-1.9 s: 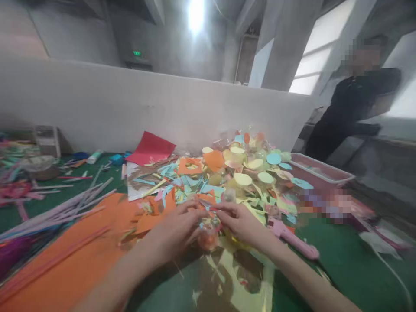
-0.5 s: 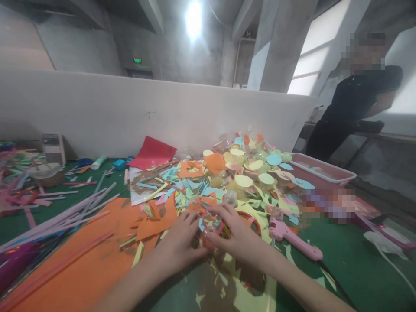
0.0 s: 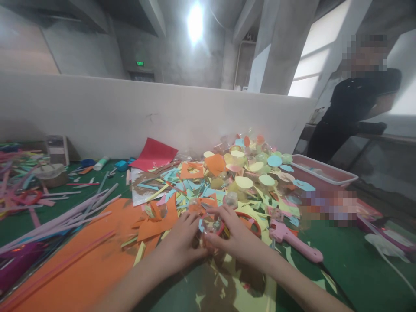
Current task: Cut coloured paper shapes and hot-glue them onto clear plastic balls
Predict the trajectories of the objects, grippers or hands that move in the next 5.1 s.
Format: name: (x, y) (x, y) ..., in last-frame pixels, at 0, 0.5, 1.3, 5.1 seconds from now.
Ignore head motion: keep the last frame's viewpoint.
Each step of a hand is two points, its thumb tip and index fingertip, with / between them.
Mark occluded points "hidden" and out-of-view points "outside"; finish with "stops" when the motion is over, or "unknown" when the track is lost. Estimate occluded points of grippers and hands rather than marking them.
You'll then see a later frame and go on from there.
clear plastic ball with orange paper: (209, 232) (210, 232) (208, 233) (207, 197)
right hand: (207, 238)/(205, 218) (207, 237)/(206, 212) (212, 222)/(205, 210) (155, 284)/(158, 265)

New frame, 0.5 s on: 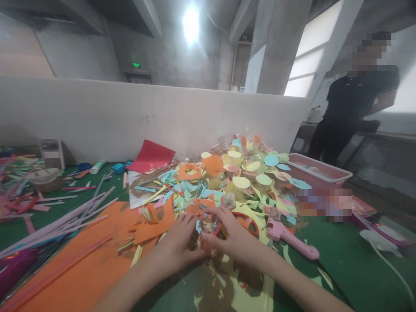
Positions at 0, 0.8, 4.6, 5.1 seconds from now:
clear plastic ball with orange paper: (207, 232) (206, 234) (204, 198) (204, 198)
right hand: (204, 238)/(203, 213) (209, 223)/(203, 211) (152, 287)/(156, 268) (160, 282)/(160, 267)

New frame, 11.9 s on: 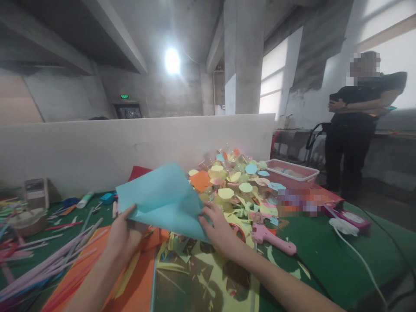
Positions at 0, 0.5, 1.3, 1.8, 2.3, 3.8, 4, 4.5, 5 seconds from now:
light blue paper sheet: (166, 202) (170, 202) (180, 217) (179, 215) (182, 218) (193, 213) (194, 205) (193, 203) (196, 200)
right hand: (200, 216)/(198, 220) (202, 211)/(201, 205) (196, 212)/(203, 220) (198, 216)/(202, 220) (199, 212)/(203, 223) (208, 204)/(205, 205) (208, 203)/(206, 203) (208, 203)/(206, 202) (211, 201)/(208, 199)

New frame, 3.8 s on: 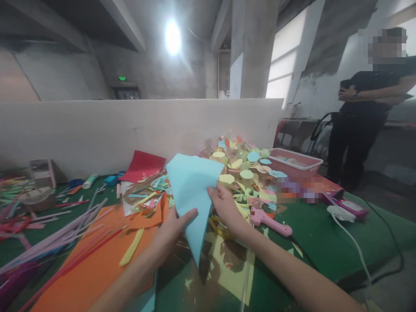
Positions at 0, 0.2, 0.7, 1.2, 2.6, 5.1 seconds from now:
light blue paper sheet: (193, 195) (193, 188) (192, 186) (195, 183) (196, 183) (194, 187)
left hand: (197, 207)/(191, 201) (199, 209)/(192, 202) (198, 208)/(191, 200) (205, 216)/(198, 208) (208, 218)/(201, 216) (187, 200)/(186, 200)

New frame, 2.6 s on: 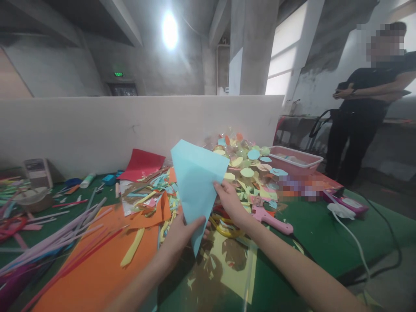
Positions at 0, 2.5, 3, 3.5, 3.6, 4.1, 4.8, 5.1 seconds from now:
light blue paper sheet: (197, 182) (195, 186) (194, 188) (196, 185) (196, 184) (190, 183) (174, 178) (161, 176)
left hand: (209, 217)/(202, 216) (188, 200)/(187, 199) (189, 201)/(189, 198) (190, 202)/(191, 199) (190, 202)/(192, 199) (193, 205)/(195, 202) (191, 198)/(187, 203) (184, 193)/(179, 203)

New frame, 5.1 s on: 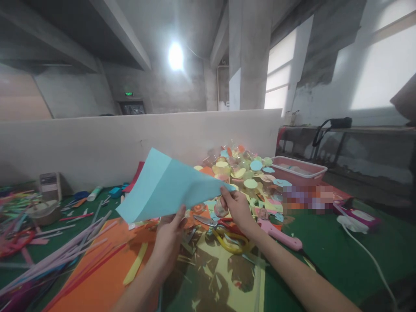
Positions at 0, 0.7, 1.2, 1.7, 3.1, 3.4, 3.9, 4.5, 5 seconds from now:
light blue paper sheet: (168, 188) (172, 190) (182, 194) (177, 192) (176, 187) (174, 190) (164, 188) (153, 185) (145, 184)
left hand: (189, 205)/(184, 215) (167, 199)/(164, 195) (176, 198)/(172, 196) (174, 201)/(173, 200) (192, 209)/(188, 204) (181, 205)/(178, 202) (172, 202)/(172, 202) (166, 200)/(163, 201) (163, 201)/(158, 199)
right hand: (222, 185)/(226, 205) (206, 203)/(206, 208) (203, 212)/(201, 217) (203, 209)/(209, 221) (204, 207)/(213, 220) (201, 210)/(209, 224) (197, 219)/(206, 229) (197, 223)/(207, 234) (196, 227)/(201, 238)

